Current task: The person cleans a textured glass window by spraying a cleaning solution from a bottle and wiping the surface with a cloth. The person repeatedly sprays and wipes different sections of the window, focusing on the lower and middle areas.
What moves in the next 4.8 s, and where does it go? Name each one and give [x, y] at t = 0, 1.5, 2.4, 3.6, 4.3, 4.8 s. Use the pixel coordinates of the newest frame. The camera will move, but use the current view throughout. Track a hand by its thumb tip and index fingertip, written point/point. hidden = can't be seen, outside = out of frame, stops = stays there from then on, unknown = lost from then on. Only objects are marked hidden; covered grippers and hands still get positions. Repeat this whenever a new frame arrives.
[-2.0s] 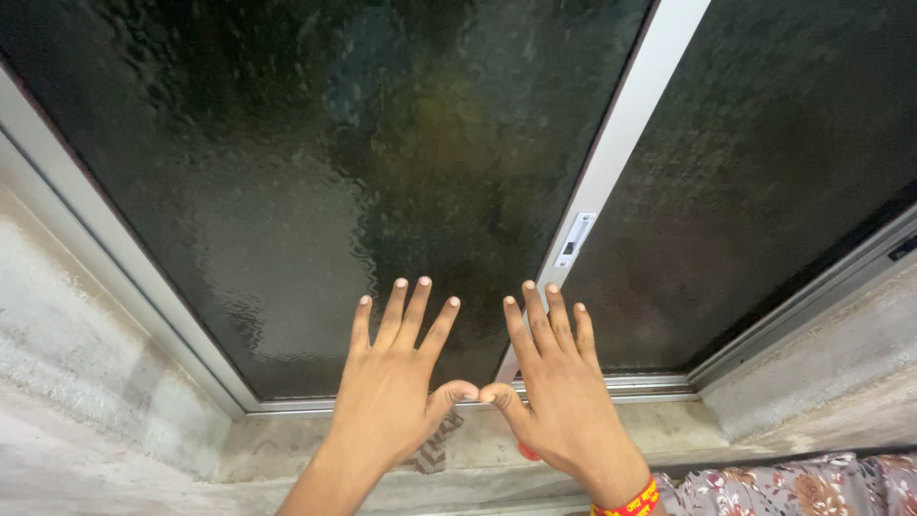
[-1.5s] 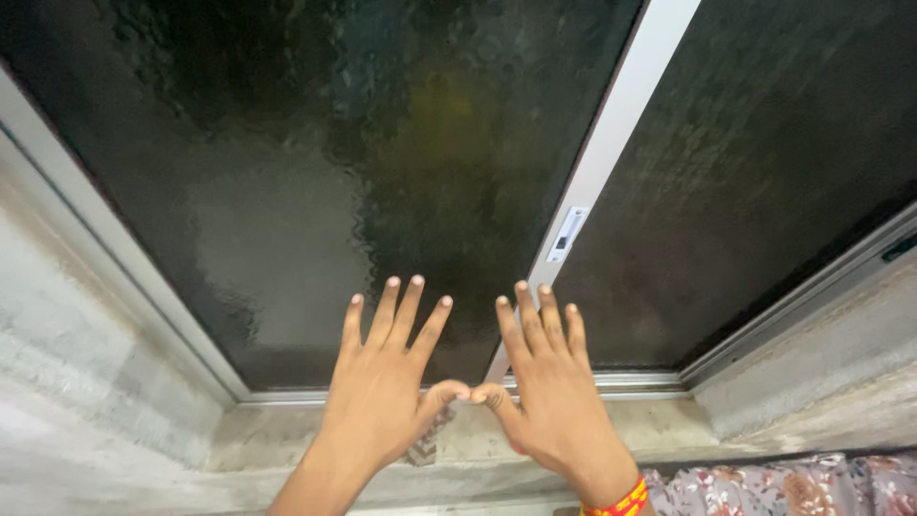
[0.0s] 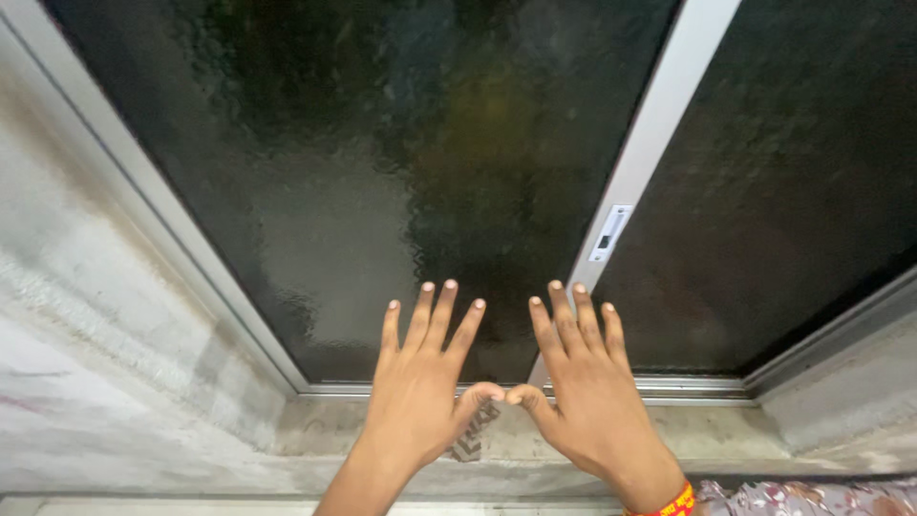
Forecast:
brown and beige patterned cloth: [471, 431] [471, 431] [448, 343] [634, 296] [686, 315] outside
red spray bottle with white and green trigger head: [537, 441] [537, 441] [537, 441] [625, 334] [678, 359] outside
left hand: [504, 391]/[477, 299] [475, 395]/[462, 354] [435, 408]/[450, 377] [577, 352]/[565, 337] [610, 371]/[609, 349] [761, 326]/[756, 293]
right hand: [503, 390]/[539, 299] [473, 393]/[480, 349] [458, 421]/[470, 382] [629, 381]/[622, 351] [633, 376]/[630, 347] [813, 326]/[803, 292]

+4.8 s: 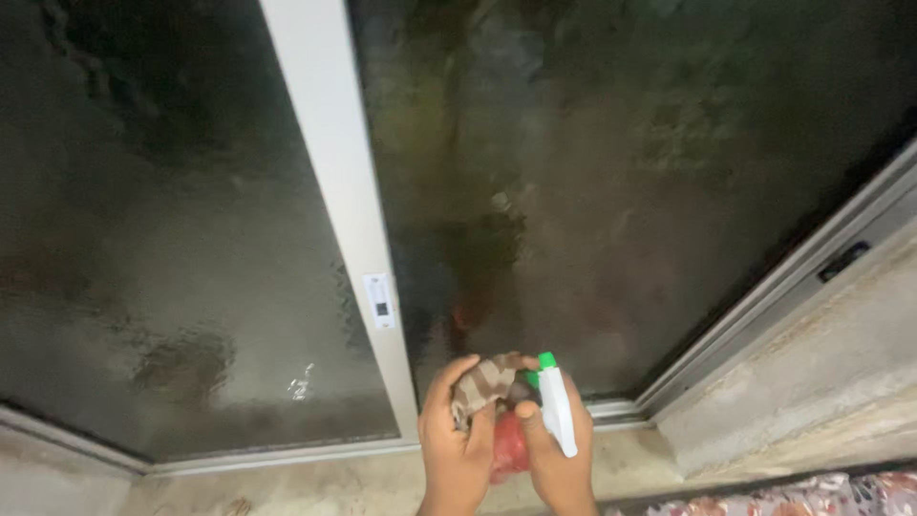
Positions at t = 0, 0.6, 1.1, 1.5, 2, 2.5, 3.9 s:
brown and beige patterned cloth: [487, 384] [614, 461] [567, 299] [405, 241] [304, 183] [391, 202] [624, 264]
red spray bottle with white and green trigger head: [530, 427] [648, 415] [610, 387] [538, 355] [486, 355] [518, 357] [539, 322]
left hand: [484, 402]/[473, 367] [632, 442]/[608, 437] [611, 285]/[549, 315] [438, 230]/[375, 259] [325, 174]/[277, 185] [405, 201]/[363, 105] [638, 344]/[632, 215]
right hand: [523, 402]/[537, 356] [721, 434]/[703, 386] [665, 404]/[647, 356] [568, 330]/[565, 323] [451, 332]/[465, 312] [497, 346]/[520, 294] [635, 247]/[647, 230]

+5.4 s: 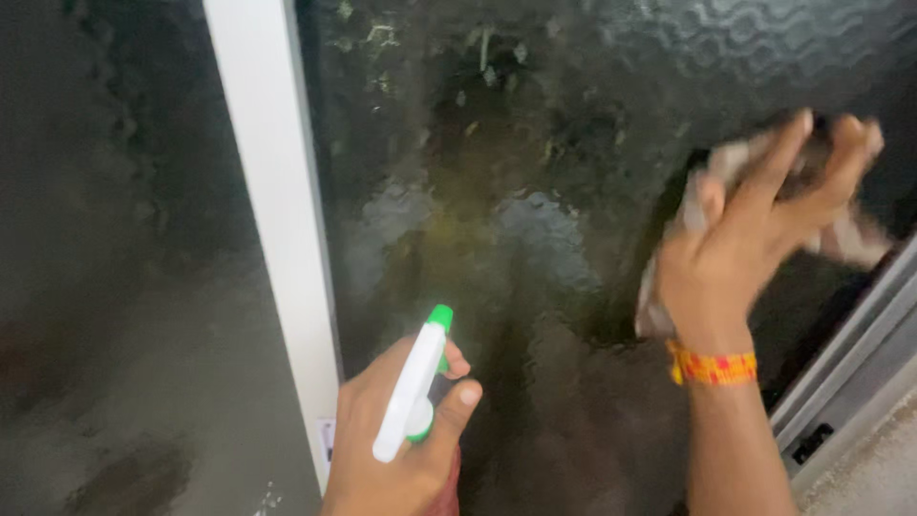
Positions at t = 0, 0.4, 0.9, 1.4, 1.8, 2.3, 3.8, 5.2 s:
brown and beige patterned cloth: [745, 201] [565, 309] [476, 187] [603, 26] [683, 240] [509, 286] outside [708, 305]
red spray bottle with white and green trigger head: [421, 430] [405, 418] [385, 371] [387, 380] [371, 381] [415, 386] [833, 469] [504, 451]
left hand: [467, 388]/[455, 363] [443, 356]/[436, 358] [413, 305]/[408, 295] [422, 301]/[413, 290] [413, 308]/[405, 292] [459, 323]/[450, 302] outside [526, 381]/[532, 398]
right hand: [719, 184]/[785, 126] [525, 348]/[516, 289] [482, 303]/[449, 251] [517, 129]/[498, 63] [626, 238]/[626, 176] [477, 331]/[454, 262] [849, 208]/[905, 92] [621, 311]/[681, 233]

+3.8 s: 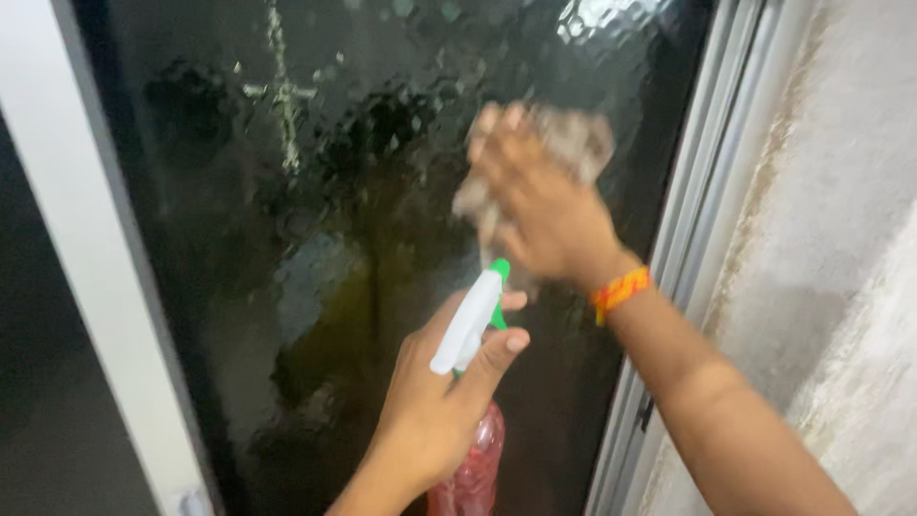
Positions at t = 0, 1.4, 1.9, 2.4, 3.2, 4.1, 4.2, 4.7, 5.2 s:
brown and beige patterned cloth: [537, 172] [430, 313] [410, 339] [387, 394] [392, 365] [391, 397] [383, 414] [489, 364] [536, 347]
red spray bottle with white and green trigger head: [468, 390] [258, 476] outside outside outside outside outside [449, 504] [528, 462]
left hand: [517, 334]/[509, 302] [265, 406]/[287, 423] [283, 482]/[294, 490] outside outside outside/[321, 515] [340, 511]/[323, 498] [473, 479]/[463, 467] [555, 439]/[543, 421]
right hand: [498, 226]/[487, 154] [379, 336]/[397, 265] [361, 355]/[410, 285] [354, 412]/[357, 357] [355, 404]/[354, 352] [369, 428]/[341, 389] [362, 446]/[333, 421] [452, 392]/[458, 350] [504, 361]/[519, 317]

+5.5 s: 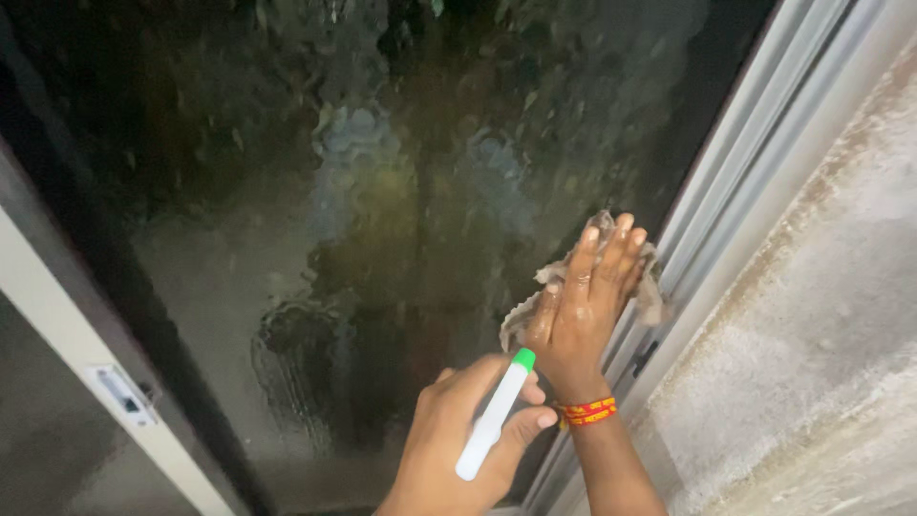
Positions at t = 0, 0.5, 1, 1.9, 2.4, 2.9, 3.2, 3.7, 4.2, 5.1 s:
brown and beige patterned cloth: [587, 280] [583, 281] [574, 304] [353, 471] [320, 497] outside [310, 504] outside [296, 503] [310, 384]
red spray bottle with white and green trigger head: [490, 427] [510, 397] [507, 423] outside outside outside outside outside outside outside
left hand: [552, 416]/[532, 389] [568, 388]/[555, 367] [562, 396]/[540, 375] [325, 492]/[324, 464] outside/[309, 486] outside/[319, 502] outside/[300, 494] outside/[302, 515] outside/[256, 469] [200, 424]/[206, 383]
right hand: [553, 289]/[590, 239] [549, 300]/[565, 248] [519, 333]/[535, 278] [384, 472]/[352, 431] outside/[318, 480] outside/[315, 485] outside/[316, 485] outside/[331, 496] [322, 503]/[307, 471] [316, 342]/[335, 357]

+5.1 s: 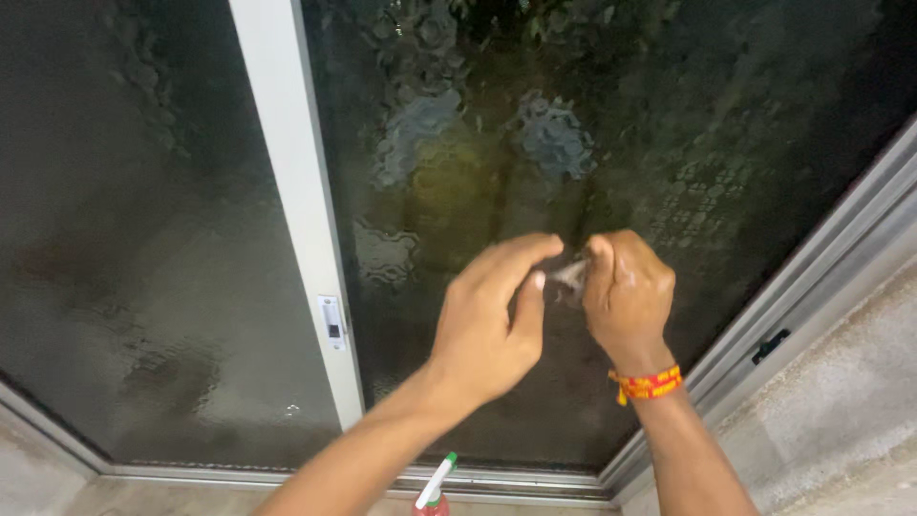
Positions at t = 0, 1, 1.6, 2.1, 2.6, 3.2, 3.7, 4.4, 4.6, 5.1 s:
brown and beige patterned cloth: [570, 275] [694, 188] [723, 64] [485, 117] outside outside outside outside outside outside
left hand: [536, 279]/[553, 244] [551, 182]/[579, 115] [500, 116]/[509, 42] [440, 110]/[434, 43] [434, 121]/[423, 10] [388, 81]/[411, 13] [462, 44]/outside [482, 34]/outside outside outside
right hand: [593, 237]/[593, 256] [670, 208]/[716, 145] [666, 82]/[685, 50] [485, 152]/[469, 111] [373, 50]/outside outside unknown

